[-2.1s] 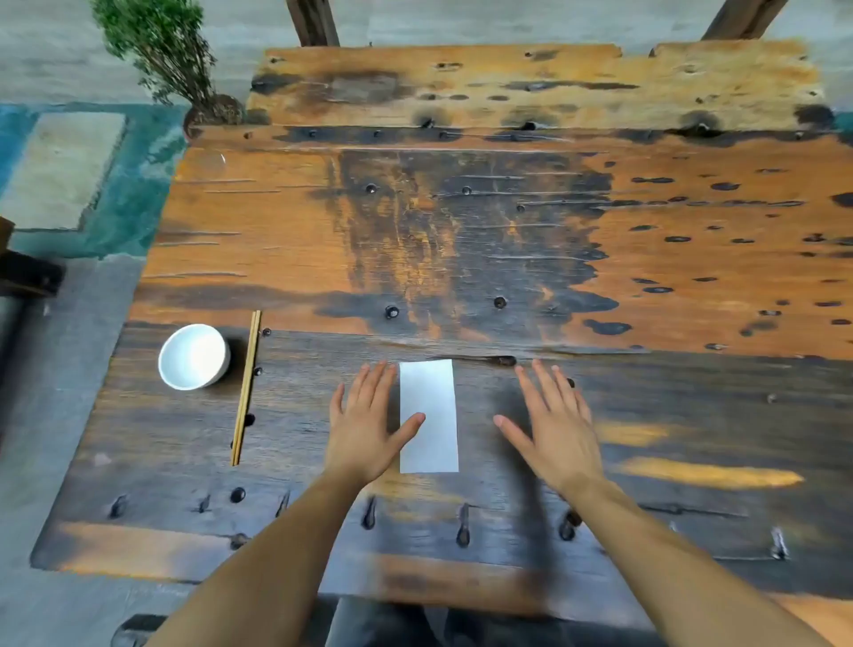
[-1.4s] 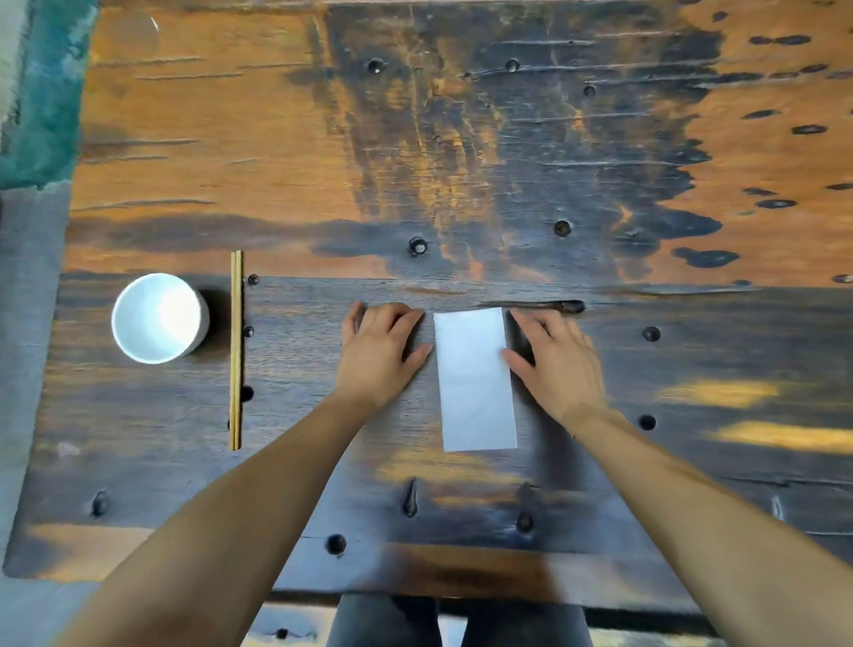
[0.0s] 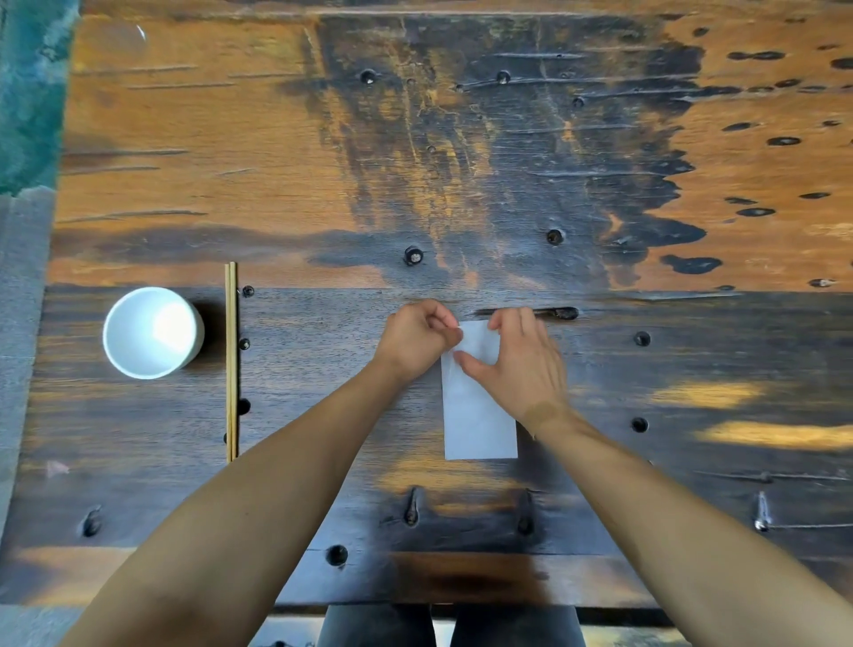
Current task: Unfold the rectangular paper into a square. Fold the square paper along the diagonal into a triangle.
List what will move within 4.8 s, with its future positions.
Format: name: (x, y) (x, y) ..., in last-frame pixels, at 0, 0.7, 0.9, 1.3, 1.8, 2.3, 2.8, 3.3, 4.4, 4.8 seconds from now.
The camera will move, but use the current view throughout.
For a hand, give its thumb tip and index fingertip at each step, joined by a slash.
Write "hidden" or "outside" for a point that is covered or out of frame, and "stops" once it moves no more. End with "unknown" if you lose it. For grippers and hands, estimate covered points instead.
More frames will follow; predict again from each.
white paper sheet: (477, 394) (489, 383) (505, 385) (516, 392) (514, 393) (506, 388) (492, 383) (497, 385) (505, 387) (497, 394)
left hand: (460, 334)/(456, 328) (465, 366)/(470, 346) (469, 378)/(475, 343) (468, 384)/(478, 340) (466, 351)/(453, 309) (457, 324)/(459, 321) (441, 330)/(440, 316) (491, 329)/(490, 316) (467, 333)/(469, 326) (460, 338)/(463, 335)
right hand: (457, 355)/(493, 332) (533, 341)/(539, 337) (559, 350)/(568, 337) (574, 351)/(579, 331) (555, 373)/(568, 328) (510, 434)/(512, 376) (539, 387)/(571, 341) (558, 346)/(571, 296) (544, 342)/(545, 335) (558, 374)/(544, 353)

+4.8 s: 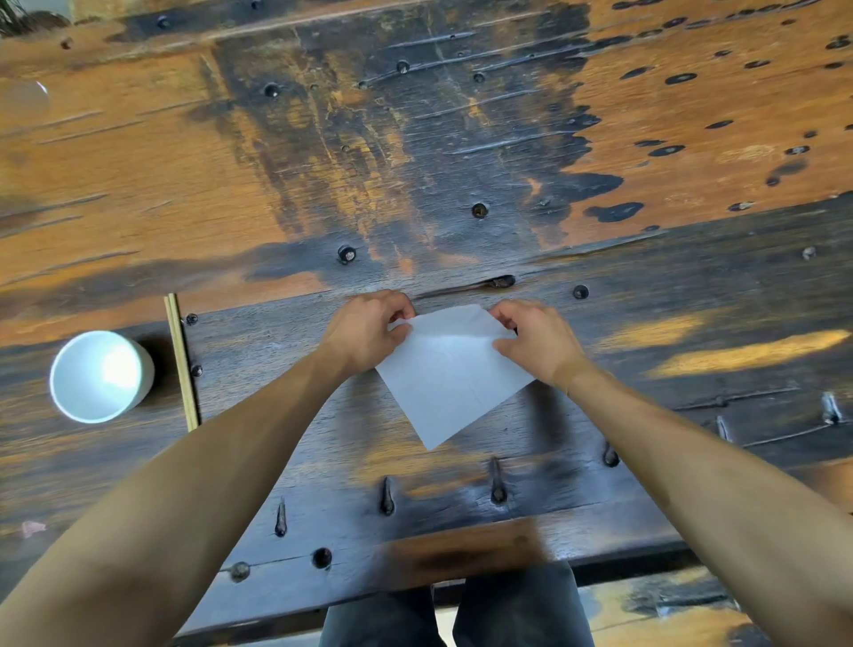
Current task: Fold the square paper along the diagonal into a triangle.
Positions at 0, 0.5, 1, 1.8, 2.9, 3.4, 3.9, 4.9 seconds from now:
white paper sheet: (450, 372) (435, 388) (427, 396) (417, 408) (418, 409) (413, 413) stops
left hand: (404, 325)/(407, 321) (386, 338)/(392, 335) (371, 368)/(377, 367) (356, 391)/(365, 373) (382, 414)/(392, 421) (366, 424)/(376, 424) (367, 435)/(374, 425) (390, 439)/(398, 404)
right hand: (505, 341)/(488, 324) (498, 365)/(496, 358) (505, 386)/(494, 381) (484, 417)/(480, 407) (479, 428)/(480, 374) (492, 443)/(482, 377) (487, 441)/(457, 393) (438, 468)/(425, 407)

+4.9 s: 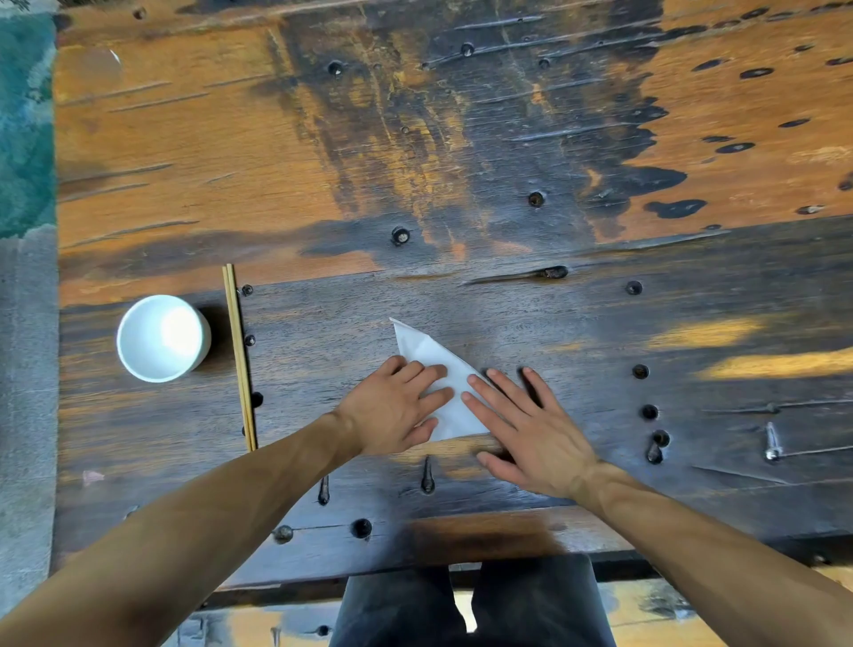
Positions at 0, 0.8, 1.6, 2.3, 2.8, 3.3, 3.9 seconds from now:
left hand: (436, 420)/(443, 386) (442, 406)/(443, 372) (420, 376)/(409, 328) (422, 367)/(412, 315) (414, 372)/(420, 335) (417, 378)/(424, 350) (423, 385)/(419, 344)

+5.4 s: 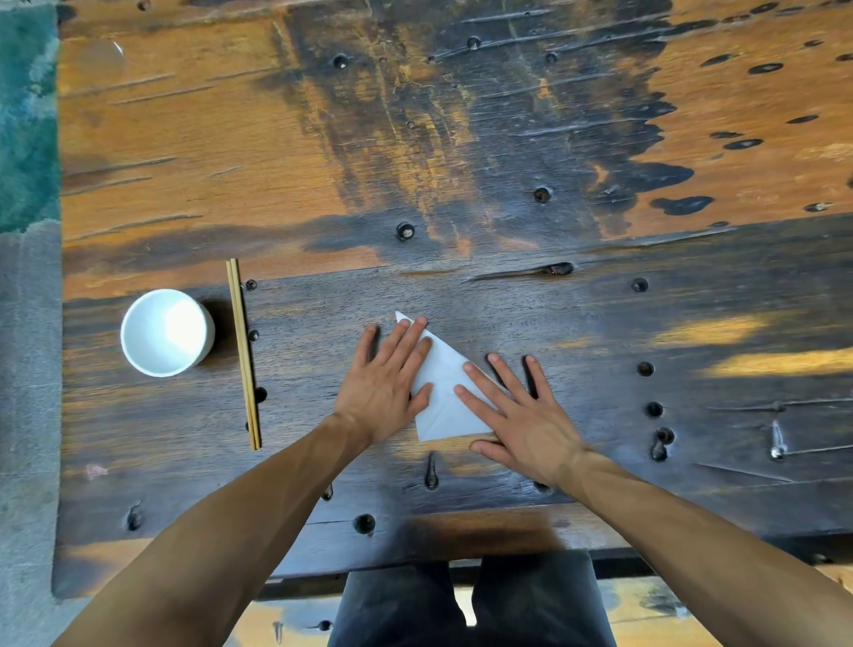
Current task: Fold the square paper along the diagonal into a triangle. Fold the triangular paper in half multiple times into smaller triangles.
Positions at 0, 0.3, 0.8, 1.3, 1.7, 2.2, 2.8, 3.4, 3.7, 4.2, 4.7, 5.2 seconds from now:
left hand: (430, 382)/(418, 335) (426, 382)/(419, 335) (424, 381)/(417, 335) (425, 382)/(416, 336) (423, 382)/(417, 336) (424, 382)/(417, 335) (474, 412)/(473, 360) (454, 405)/(452, 352) (436, 400)/(434, 349) (417, 389)/(416, 336) (407, 470)/(415, 416) (417, 341)/(428, 305)
right hand: (477, 445)/(468, 385) (440, 416)/(442, 353) (496, 439)/(494, 384) (576, 457)/(584, 402) (453, 429)/(460, 372) (574, 447)/(595, 397) (473, 428)/(489, 378) (488, 449)/(506, 393) (490, 445)/(503, 392) (509, 447)/(525, 392) (499, 465)/(510, 411) (479, 425)/(468, 385)

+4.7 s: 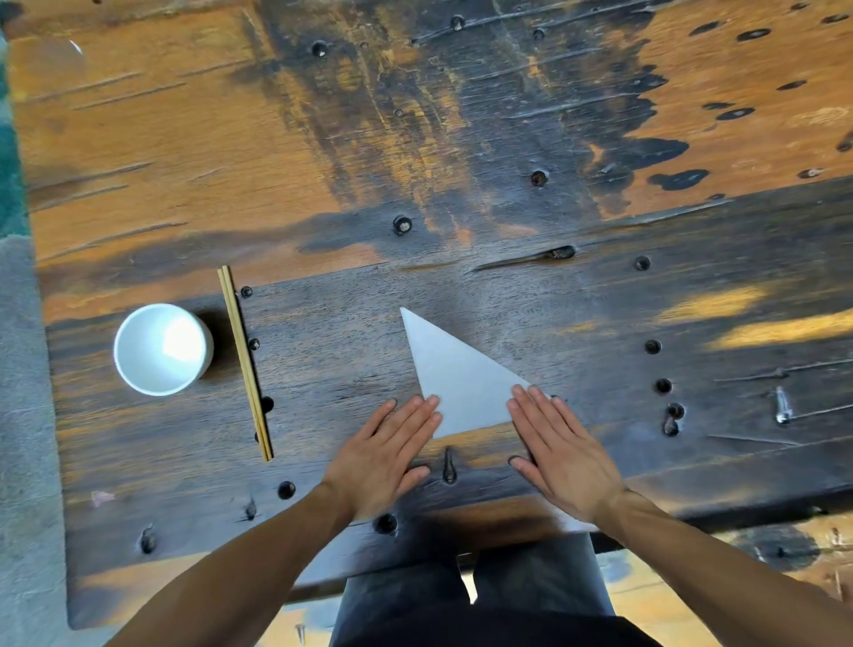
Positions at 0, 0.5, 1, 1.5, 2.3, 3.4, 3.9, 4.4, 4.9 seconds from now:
white paper sheet: (465, 384) (457, 383) (456, 383) (442, 330) (471, 341) (477, 353) (474, 352) (471, 353) (468, 361)
left hand: (424, 467)/(427, 412) (424, 337)/(431, 299) (423, 329)/(424, 322) (437, 272)/(439, 266) (486, 367)/(490, 363) (480, 396)/(481, 392) (473, 391)/(470, 389) (467, 408)/(473, 390) (472, 403)/(454, 352)
right hand: (515, 454)/(521, 399) (493, 416)/(478, 377) (503, 405)/(490, 372) (479, 372)/(475, 330) (519, 373)/(513, 363) (528, 396)/(514, 371) (527, 400)/(511, 370) (518, 391)/(504, 353) (472, 390)/(477, 334)

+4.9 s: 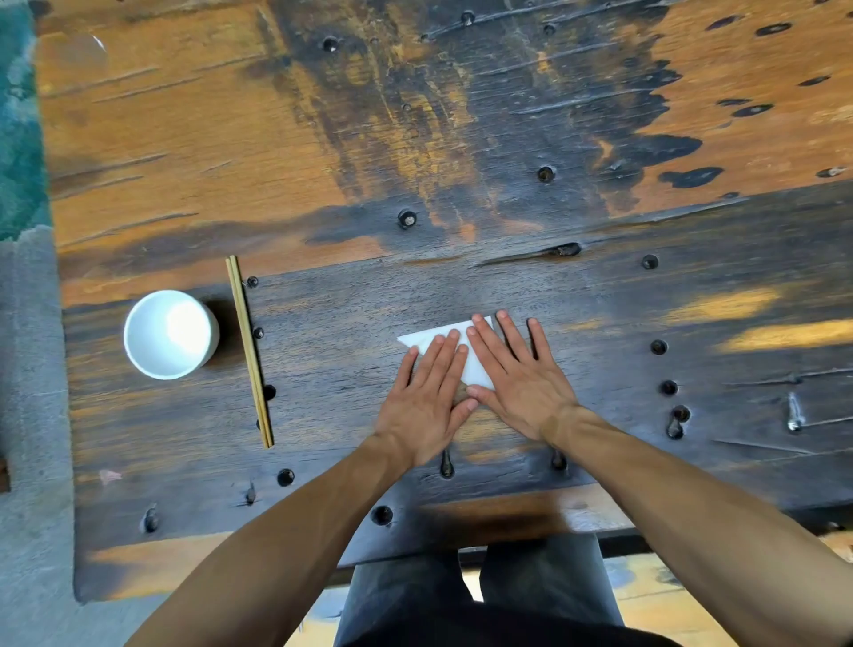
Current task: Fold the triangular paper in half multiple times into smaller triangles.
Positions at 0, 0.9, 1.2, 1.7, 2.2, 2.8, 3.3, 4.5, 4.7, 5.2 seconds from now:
white paper sheet: (469, 355) (470, 353) (470, 353) (470, 353) (470, 355) (473, 361) (463, 356) (468, 355) (466, 318) (465, 324)
left hand: (471, 397)/(456, 346) (473, 382)/(452, 333) (417, 371)/(391, 329) (430, 380)/(411, 335) (439, 342)/(424, 317) (434, 352)/(439, 341) (440, 332)/(450, 324) (448, 334)/(448, 329) (447, 294)/(450, 289) (449, 364)/(451, 358)
right hand: (472, 384)/(479, 328) (475, 376)/(478, 325) (497, 360)/(507, 311) (496, 367)/(498, 317) (483, 343)/(480, 298) (487, 342)/(475, 322) (489, 329)/(486, 320) (495, 337)/(494, 313) (497, 291)/(490, 284) (507, 344)/(500, 335)

